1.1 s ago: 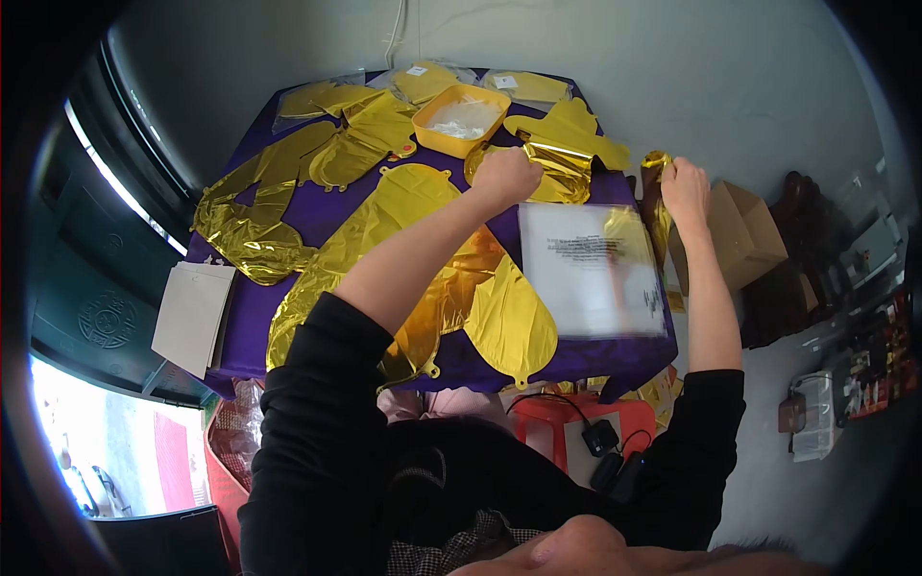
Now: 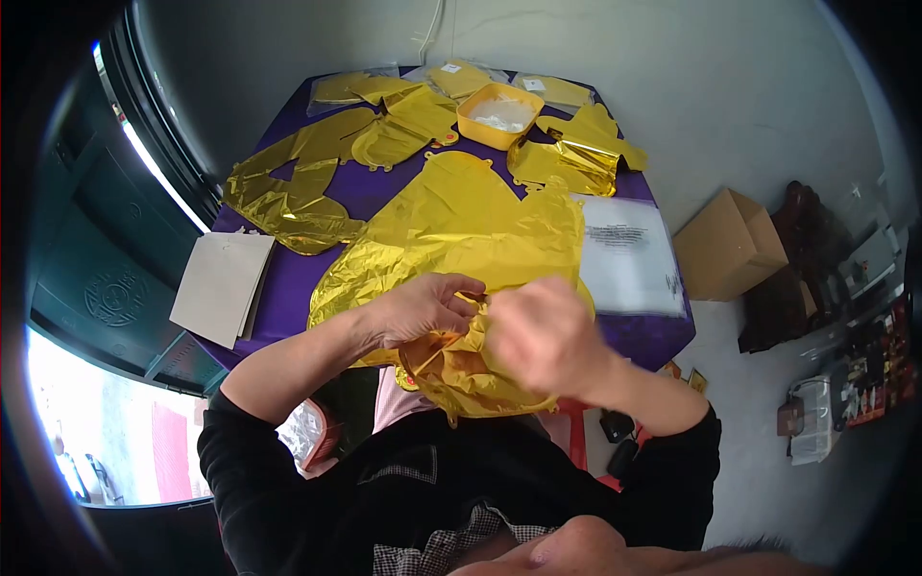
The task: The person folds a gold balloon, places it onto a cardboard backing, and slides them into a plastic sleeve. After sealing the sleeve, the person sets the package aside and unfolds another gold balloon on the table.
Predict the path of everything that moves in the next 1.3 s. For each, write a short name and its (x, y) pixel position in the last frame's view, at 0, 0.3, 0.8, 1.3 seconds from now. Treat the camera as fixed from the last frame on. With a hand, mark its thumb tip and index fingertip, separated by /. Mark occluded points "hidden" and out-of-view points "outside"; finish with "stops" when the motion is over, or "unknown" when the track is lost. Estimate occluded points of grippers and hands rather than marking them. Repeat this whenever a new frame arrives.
large gold foil balloon: (454, 281) (451, 274) (432, 275) (437, 276)
left hand: (467, 332)/(486, 292) (440, 294)/(466, 243) (357, 323)/(394, 258) (364, 333)/(388, 274)
right hand: (502, 338)/(505, 312) (580, 318)/(558, 267) (547, 289)/(540, 254) (530, 334)/(500, 306)

